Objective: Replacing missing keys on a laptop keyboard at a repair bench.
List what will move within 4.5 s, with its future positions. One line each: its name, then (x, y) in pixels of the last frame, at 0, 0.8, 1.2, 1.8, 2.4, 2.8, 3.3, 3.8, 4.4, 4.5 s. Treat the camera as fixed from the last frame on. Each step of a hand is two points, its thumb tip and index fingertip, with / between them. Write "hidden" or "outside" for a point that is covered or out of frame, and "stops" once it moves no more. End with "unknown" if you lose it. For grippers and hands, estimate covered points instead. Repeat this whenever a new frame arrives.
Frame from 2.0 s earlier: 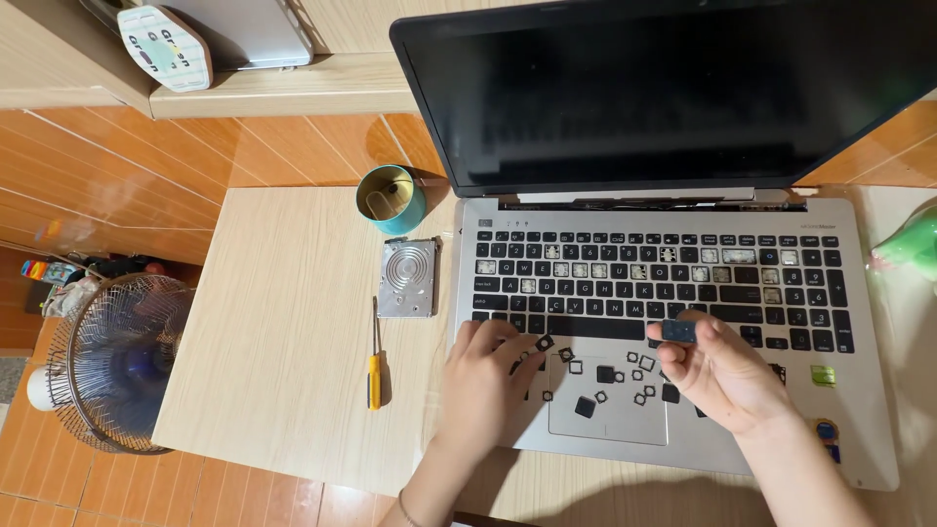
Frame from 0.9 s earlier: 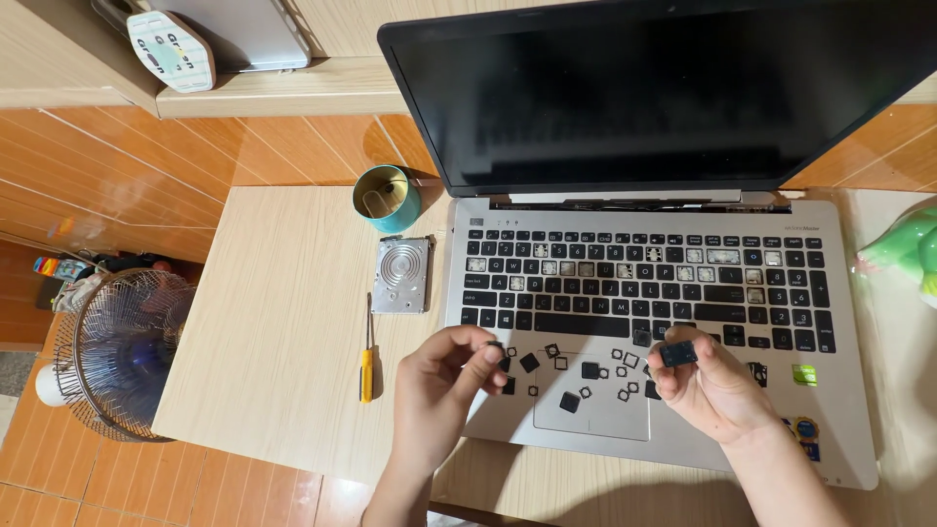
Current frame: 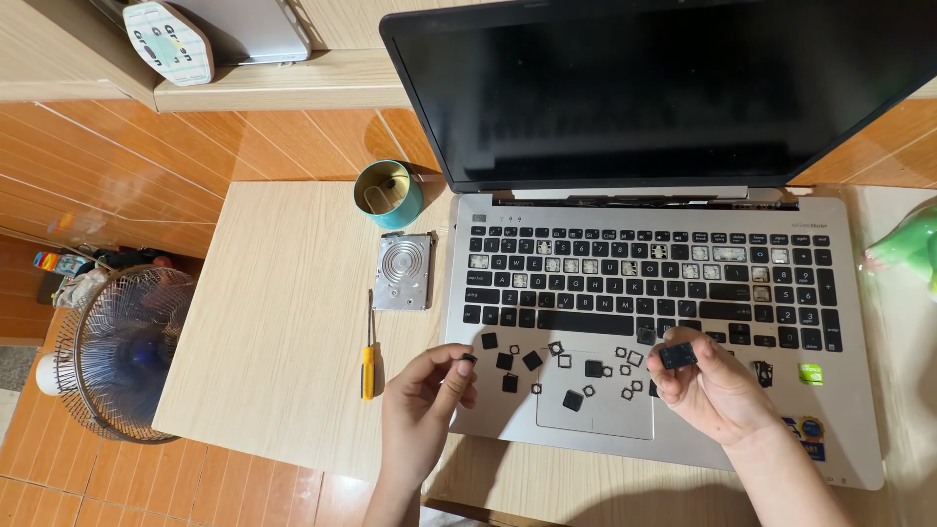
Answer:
black rectangular keycap: (676, 356) (644, 361) (643, 373) (633, 386) (650, 400) (648, 407) (645, 404) (633, 387) (693, 373) (722, 374)
small black key hinge clip: (468, 360) (536, 400) (580, 415) (621, 389) (640, 400) (641, 405) (640, 404) hidden hidden hidden
left hand: (467, 365)/(472, 354) (527, 409)/(515, 380) (568, 425)/(566, 411) (616, 400)/(611, 379) (625, 409)/(615, 398) (630, 414)/(610, 411) (631, 408)/(610, 407) (628, 401)/(608, 392) (680, 384)/(684, 364) (700, 380)/(708, 358)
right hand: (709, 344)/(670, 344) (667, 355)/(657, 355) (665, 366)/(658, 365) (656, 378)/(648, 376) (666, 420)/(652, 383) (659, 427)/(647, 390) (654, 422)/(644, 393) (653, 400)/(651, 386) (710, 385)/(708, 363) (730, 391)/(741, 329)

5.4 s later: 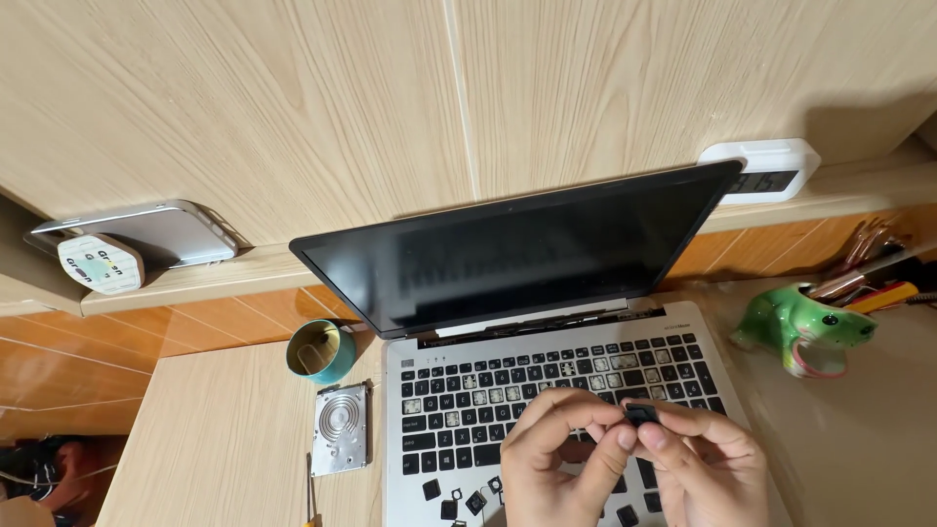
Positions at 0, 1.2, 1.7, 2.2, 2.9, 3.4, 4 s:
black rectangular keycap: (641, 414) (615, 439) (610, 445) (607, 440) (638, 416) (634, 429) (619, 431)
small black key hinge clip: (634, 417) (604, 443) (601, 444) (601, 441) (611, 429) (592, 440) (581, 439)
left hand: (631, 430)/(621, 412) (591, 459)/(580, 448) (599, 459)/(587, 445) (599, 453)/(586, 439) (610, 446)/(597, 433) (594, 454)/(576, 436) (567, 443)/(568, 421)
right hand: (659, 433)/(665, 417) (644, 436)/(614, 434) (642, 449)/(626, 435) (635, 452)/(625, 430) (665, 428)/(643, 409) (663, 440)/(637, 420) (645, 437)/(608, 428)

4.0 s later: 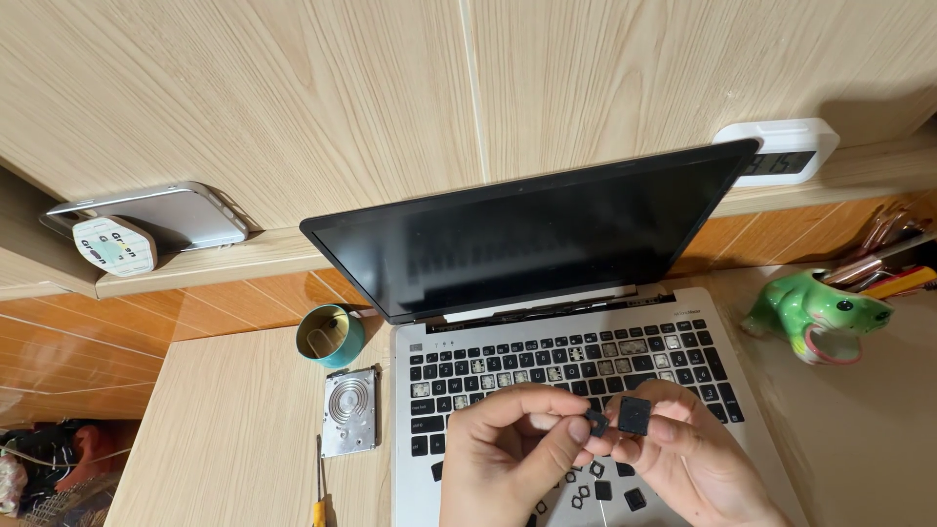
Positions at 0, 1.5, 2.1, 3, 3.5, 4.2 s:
black rectangular keycap: (634, 416) (611, 414) (622, 418) (648, 423) (642, 416) (657, 420)
left hand: (581, 426)/(583, 405) (599, 423)/(594, 407) (611, 426)/(598, 410) (630, 423)/(632, 416) (634, 419)/(630, 415) (649, 418)/(649, 417)
right hand: (661, 421)/(622, 412) (638, 426)/(621, 412) (640, 438)/(638, 418) (665, 441)/(672, 421) (661, 432)/(655, 402) (660, 441)/(670, 414)

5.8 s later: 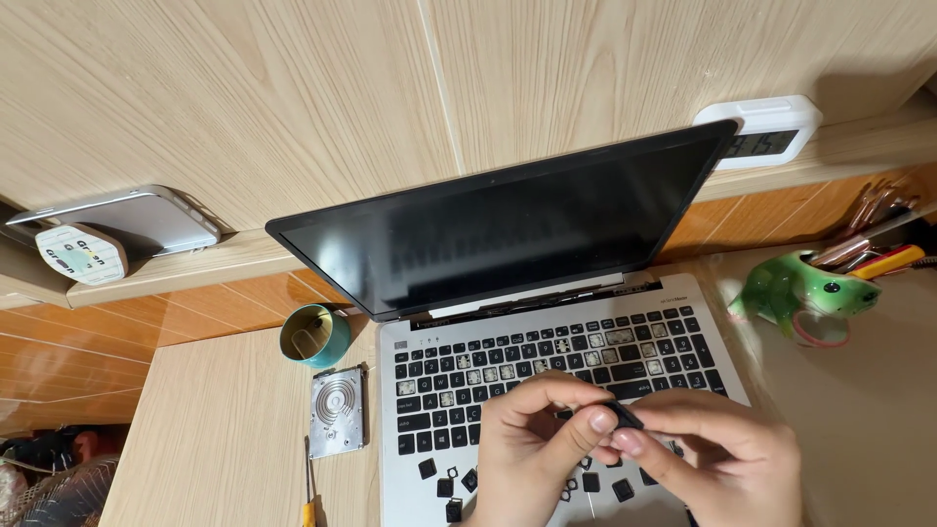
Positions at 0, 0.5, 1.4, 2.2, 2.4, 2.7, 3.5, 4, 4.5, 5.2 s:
black rectangular keycap: (622, 416) (606, 404) (604, 407) (604, 414) (605, 412) (602, 400) (600, 411) (604, 414) stops
small black key hinge clip: (616, 416) (601, 403) (600, 407) (599, 414) (601, 414) (597, 403) (597, 411) (601, 414) (607, 417) hidden
left hand: (602, 411)/(606, 397) (589, 408)/(584, 390) (590, 416)/(583, 401) (584, 419)/(580, 406) (585, 421)/(578, 409) (584, 420)/(574, 411) (584, 416)/(580, 406) (591, 420)/(581, 406) (599, 421)/(586, 412) (609, 429)/(601, 424)
right hand: (630, 439)/(630, 407) (640, 423)/(617, 400) (631, 423)/(618, 403) (634, 426)/(623, 407) (633, 423)/(622, 407) (630, 410)/(621, 395) (629, 428)/(618, 411) (631, 437)/(625, 411) (622, 436)/(628, 418) (623, 442)/(633, 435)

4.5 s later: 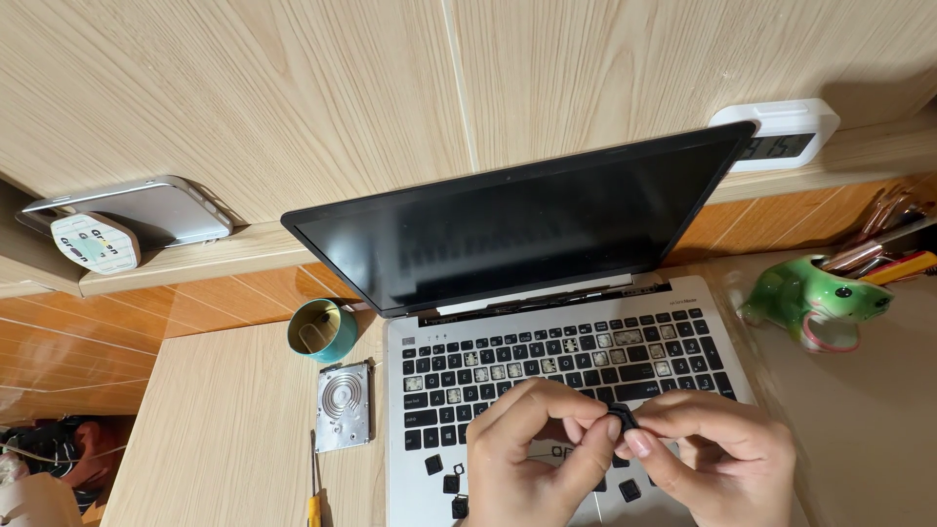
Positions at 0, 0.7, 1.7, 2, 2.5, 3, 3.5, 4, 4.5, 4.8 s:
black rectangular keycap: (622, 419) (617, 422) (623, 398) (558, 397) (423, 470) (405, 485) (405, 485) (405, 485) (405, 485) hidden
small black key hinge clip: (619, 419) hidden hidden hidden hidden (402, 488) (402, 488) (402, 488) hidden hidden
left hand: (612, 423)/(599, 413) (621, 431)/(614, 426) (611, 410)/(617, 400) (550, 406)/(557, 390) (418, 479)/(409, 465) outside/(518, 526) outside/(523, 511) (512, 459)/(496, 418) (471, 474)/(471, 433) (451, 480)/(454, 449)
right hand: (634, 438)/(640, 420) (634, 444)/(644, 438) (639, 413)/(633, 418) (620, 421)/(607, 404) (614, 449)/(603, 421) outside/(576, 454) (557, 522)/(547, 453) (544, 447)/(546, 387) (534, 439)/(531, 403) (491, 420)/(484, 396)

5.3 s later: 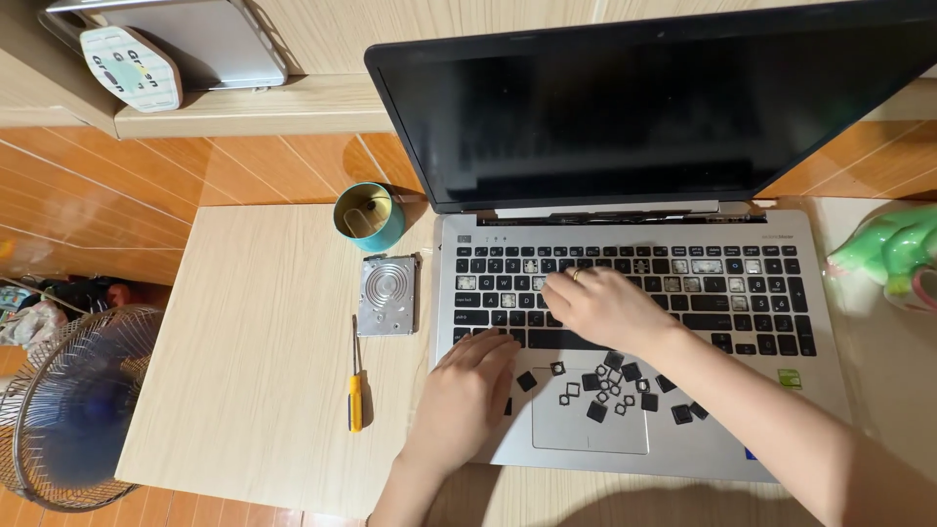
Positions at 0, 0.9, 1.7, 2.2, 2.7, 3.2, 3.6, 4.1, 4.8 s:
silver laptop keyboard panel with missing keys: (637, 338) (637, 338) (637, 338) (637, 338) (637, 338) (639, 339) (662, 367) (647, 446) (644, 438)
left hand: (508, 367)/(512, 346) (506, 365)/(509, 350) (508, 364)/(511, 347) (509, 363)/(512, 347) (479, 341)/(499, 298) (471, 345)/(444, 305) (470, 385)/(442, 351) (441, 479)/(420, 444) (494, 295)/(516, 287)
right hand: (563, 297)/(557, 286) (553, 312)/(572, 302) (565, 295)/(564, 294) (617, 318)/(538, 298) (822, 397)/(808, 373) (829, 388)/(840, 363) (847, 413)/(854, 391) (841, 474)/(837, 449) (855, 460)/(852, 443)

